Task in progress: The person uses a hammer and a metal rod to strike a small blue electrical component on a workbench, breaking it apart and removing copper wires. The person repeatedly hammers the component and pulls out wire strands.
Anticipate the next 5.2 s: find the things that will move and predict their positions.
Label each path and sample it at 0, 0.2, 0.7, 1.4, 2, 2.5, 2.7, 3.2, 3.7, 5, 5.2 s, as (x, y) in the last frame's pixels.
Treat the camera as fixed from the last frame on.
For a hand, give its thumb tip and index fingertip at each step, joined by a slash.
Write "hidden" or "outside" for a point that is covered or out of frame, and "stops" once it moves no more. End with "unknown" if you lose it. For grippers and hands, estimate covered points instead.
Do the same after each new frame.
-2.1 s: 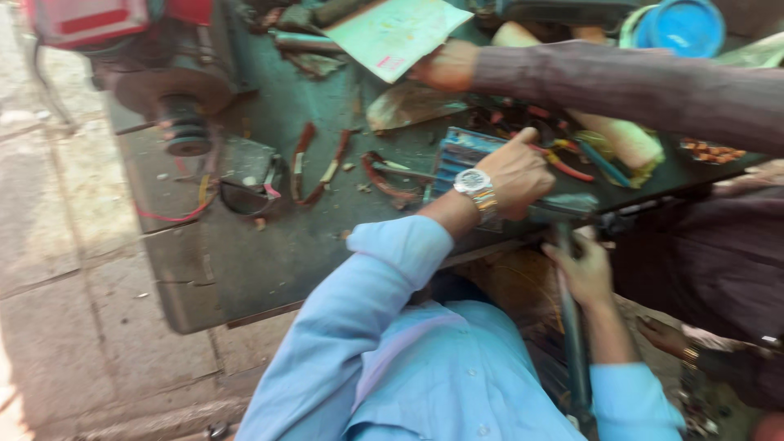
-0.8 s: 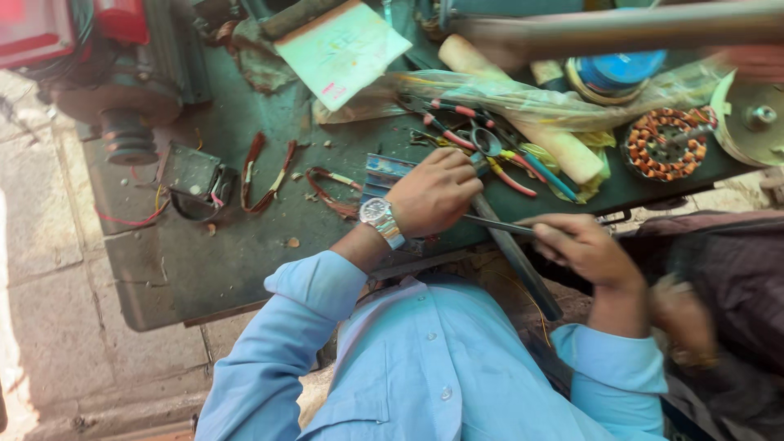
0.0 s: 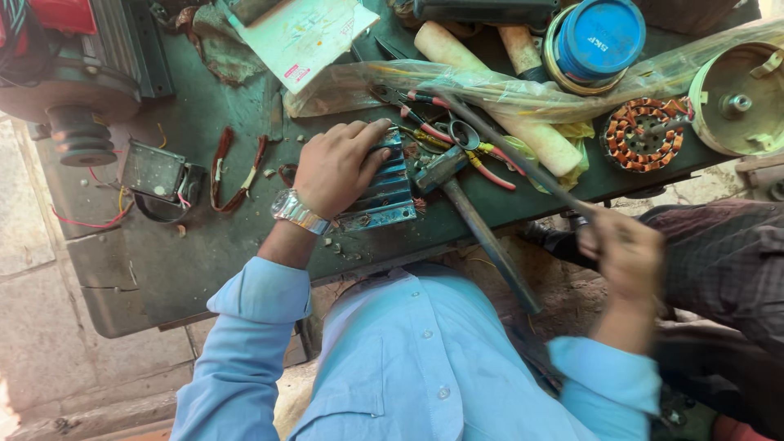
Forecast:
ribbed metal rod: (517, 159) (459, 126) (457, 110) stops
blue finned motor housing: (374, 181) (377, 189) (368, 168) (366, 172) (354, 150) (342, 158) stops
U-shaped copper wire bundle: (288, 174) (288, 174) (288, 174) (304, 199) (231, 231) (245, 242) (242, 234) (277, 247) (188, 274) (144, 245) (157, 262)
U-shaped copper wire bundle: (233, 179) (233, 179) (233, 179) (233, 179) (233, 179) (233, 179) (233, 179) (233, 179) (233, 179) (153, 272) (132, 281)
left hand: (388, 155)/(389, 125) (388, 161)/(390, 130) (376, 131)/(373, 104) (302, 179)/(304, 174) (245, 223)/(247, 212) (251, 241)/(252, 223) (239, 230)/(241, 217) (263, 233)/(269, 230) (173, 268)/(185, 266) (169, 265)/(128, 240) (135, 277)/(98, 261)
right hand: (602, 217)/(587, 209) (525, 181)/(529, 167) (377, 223)/(363, 190) (393, 203)/(377, 173) (374, 155)/(351, 116) (310, 216)/(290, 198) (314, 208)/(299, 211) (309, 232)/(296, 228) (263, 228)/(259, 189) (210, 288)/(207, 276) (192, 292)/(190, 280)

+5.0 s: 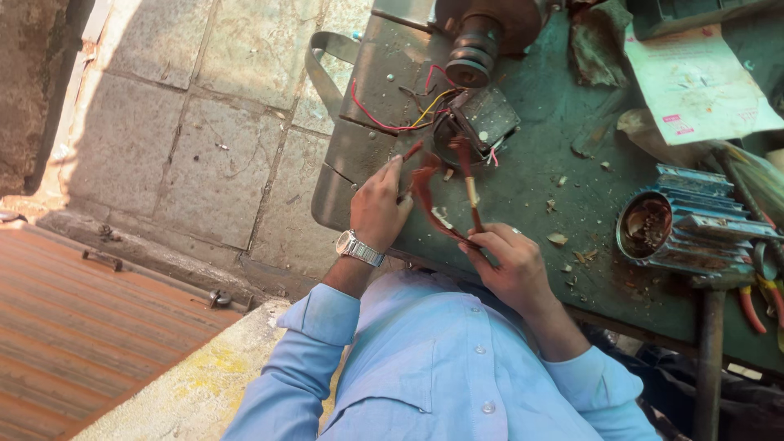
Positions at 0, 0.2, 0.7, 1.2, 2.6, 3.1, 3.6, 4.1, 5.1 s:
blue finned motor housing: (686, 223) (686, 223) (686, 223) (686, 223) (686, 223) (686, 223) (686, 223) (631, 263) (610, 258)
U-shaped copper wire bundle: (451, 208) (422, 203) (398, 193) (415, 195) stops
left hand: (407, 195)/(398, 153) (375, 186)/(363, 154) (326, 189)/(318, 184) (581, 302)/(624, 251) (639, 205)/(629, 190) unknown
right hand: (464, 247)/(473, 237) (441, 239)/(449, 228) (432, 230)/(435, 209) (573, 248)/(524, 207) (701, 347)/(700, 329) (685, 345)/(686, 328) (667, 328)/(663, 310) (669, 335)/(661, 318) (571, 282)/(571, 272)

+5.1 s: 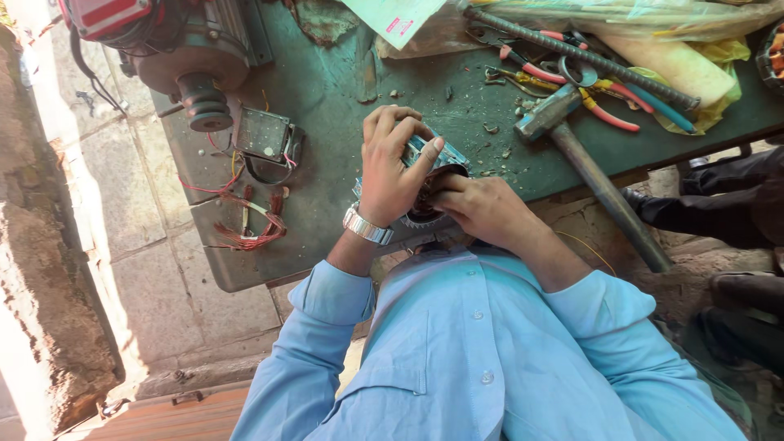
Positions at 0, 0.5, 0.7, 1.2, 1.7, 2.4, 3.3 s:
blue finned motor housing: (419, 178) (428, 172) (427, 170) (422, 168) (436, 169) (427, 172) (412, 162)
left hand: (439, 144)/(427, 141) (428, 125)/(417, 124) (423, 121)/(412, 122) (417, 117)/(405, 122) (441, 130)/(422, 135) (440, 133)/(424, 136) (396, 101)/(392, 107)
right hand: (441, 209)/(433, 201) (439, 205)/(431, 198) (438, 199)/(432, 191) (520, 165)/(517, 149) (420, 185)/(456, 113) (425, 187)/(445, 123) (411, 161)/(433, 121)

